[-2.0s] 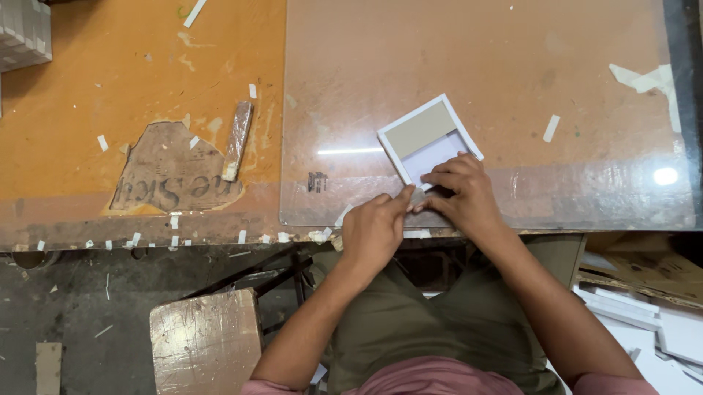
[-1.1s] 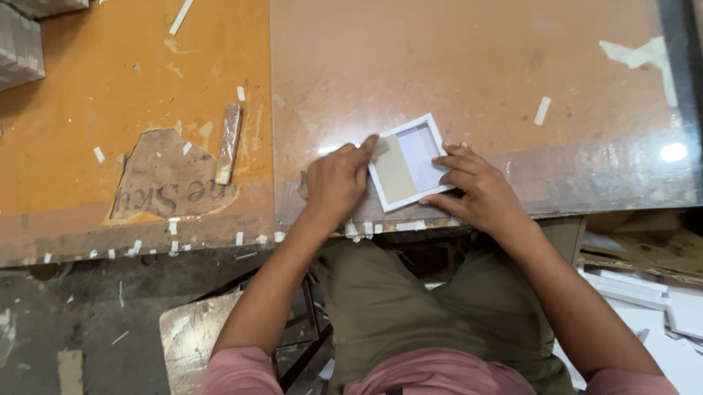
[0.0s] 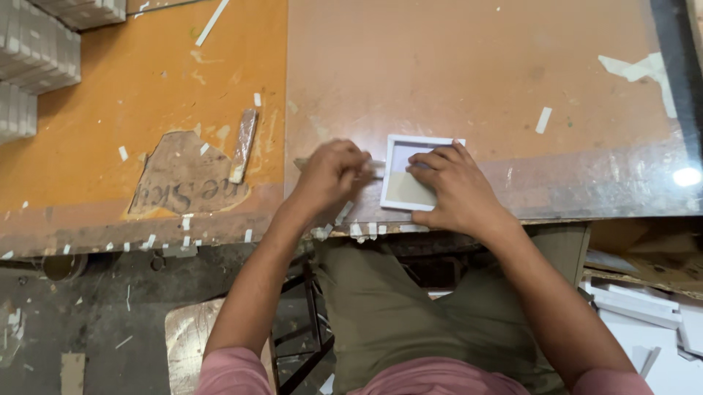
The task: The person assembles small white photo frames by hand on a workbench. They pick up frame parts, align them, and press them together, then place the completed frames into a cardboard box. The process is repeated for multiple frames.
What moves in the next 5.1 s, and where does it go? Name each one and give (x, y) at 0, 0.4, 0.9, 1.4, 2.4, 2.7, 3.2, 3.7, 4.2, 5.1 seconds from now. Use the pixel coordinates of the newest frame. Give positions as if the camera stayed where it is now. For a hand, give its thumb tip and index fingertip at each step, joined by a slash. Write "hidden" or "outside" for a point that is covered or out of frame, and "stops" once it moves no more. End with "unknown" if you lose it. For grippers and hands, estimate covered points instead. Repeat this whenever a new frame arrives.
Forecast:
small white square frame: (423, 173) (415, 173) (417, 169) (418, 178) (427, 175) (427, 175) (423, 177) (425, 176) (426, 175) (697, 324)
flat pale stick tool: (342, 165) (343, 136) (362, 171) (357, 223) (363, 158) (361, 215) (349, 129) (355, 151) (355, 221) (323, 215)
left hand: (360, 164)/(369, 160) (372, 127)/(375, 123) (381, 173)/(389, 163) (370, 225)/(374, 217) (388, 159)/(395, 147) (377, 217)/(390, 205) (377, 124)/(380, 119) (376, 158)/(385, 145) (376, 218)/(377, 209) (340, 192)/(332, 185)
right hand: (417, 216)/(412, 170) (422, 219)/(406, 176) (423, 217)/(409, 173) (442, 224)/(405, 185) (412, 223)/(416, 209) (413, 221)/(422, 207) (412, 226)/(422, 211) (417, 226)/(423, 211) (413, 222)/(418, 207) (636, 332)/(669, 343)

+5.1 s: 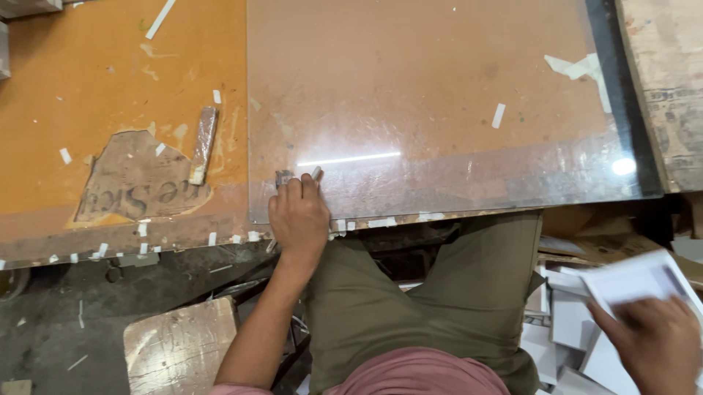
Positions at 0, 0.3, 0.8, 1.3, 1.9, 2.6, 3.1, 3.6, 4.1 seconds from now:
small white square frame: (643, 298) (643, 367) (643, 367) hidden hidden hidden hidden hidden hidden
flat pale stick tool: (297, 208) (297, 206) (295, 176) (292, 173) (308, 133) (315, 94) (322, 73) (337, 43) (343, 44)
left hand: (314, 185)/(306, 177) (316, 179)/(308, 178) (311, 147)/(307, 151) (310, 142)/(304, 146) (313, 94)/(309, 102) (323, 56)/(316, 70) (330, 36)/(318, 34) (337, 45)/(333, 37) (337, 50)/(335, 43)
right hand: (592, 310)/(619, 318) (611, 325)/(651, 322) (475, 248)/(480, 240) (358, 185)/(365, 182) (315, 74)/(325, 85) (326, 55)/(328, 63) (353, 20)/(331, 28) (345, 24)/(326, 29) (354, 21)/(320, 35)

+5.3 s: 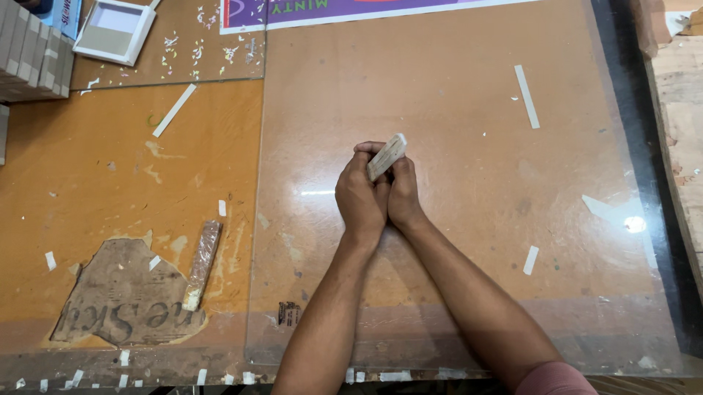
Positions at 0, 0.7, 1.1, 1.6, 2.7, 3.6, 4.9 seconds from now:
small white square frame: hidden (406, 141) (405, 157) (419, 197) (439, 249) (431, 252) (433, 287)
flat pale stick tool: (382, 161) (352, 139) (337, 141) (342, 149) (366, 311) (357, 359) (334, 379)
left hand: (377, 167)/(377, 161) (360, 143)/(355, 143) (344, 147)/(332, 135) (347, 161)/(338, 139) (395, 288)/(404, 272) (379, 355)/(398, 339) (351, 372)/(368, 350)
right hand: (400, 151)/(363, 150) (387, 176)/(411, 136) (408, 203)/(407, 157) (391, 249)/(393, 199) (413, 306)/(423, 250) (396, 278)/(399, 259) (390, 309)/(409, 289)

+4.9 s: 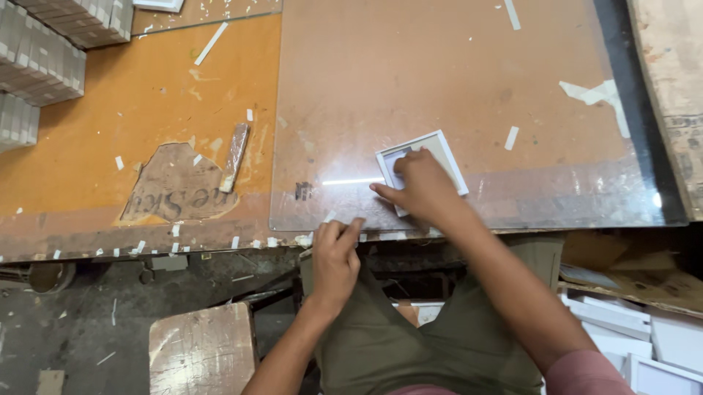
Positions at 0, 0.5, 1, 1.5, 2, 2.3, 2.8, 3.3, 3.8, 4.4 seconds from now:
small white square frame: (422, 173) (416, 185) (415, 179) (417, 180) (418, 178) (411, 181) (415, 175) (416, 196) (412, 186) (408, 186)
flat pale stick tool: (335, 246) (336, 188) (365, 201) (353, 171) (363, 265) (353, 240) (345, 164) (355, 242) (358, 156) (342, 219)
left hand: (350, 244)/(363, 221) (350, 191)/(359, 171) (382, 208)/(396, 190) (372, 173)/(385, 156) (372, 268)/(386, 244) (360, 243)/(371, 219) (371, 165)/(376, 148) (373, 244)/(390, 229) (380, 167)/(386, 147) (348, 219)/(366, 207)
right hand: (384, 193)/(402, 179) (402, 231)/(425, 209) (403, 231)/(431, 209) (400, 233)/(429, 206) (398, 212)/(424, 189) (385, 216)/(406, 199) (383, 213)/(406, 146) (416, 243)/(396, 170) (395, 232)/(416, 150) (387, 229)/(415, 154)

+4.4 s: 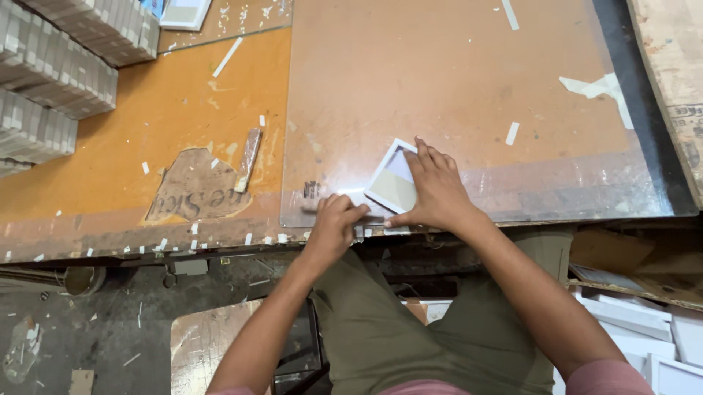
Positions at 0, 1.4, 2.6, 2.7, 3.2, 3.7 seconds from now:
small white square frame: (408, 181) (396, 173) (413, 193) (456, 211) (657, 389) hidden
flat pale stick tool: (344, 216) (355, 219) (389, 277) (389, 279) (413, 279) (388, 165)
left hand: (350, 217)/(367, 204) (368, 202)/(368, 177) (394, 270)/(395, 248) (394, 272)/(395, 253) (421, 272)/(419, 259) (413, 164)/(404, 133)
right hand: (389, 225)/(414, 150) (392, 209)/(423, 192) (420, 246)/(443, 210) (458, 262)/(488, 232) (613, 363)/(661, 357) (428, 201)/(444, 129)

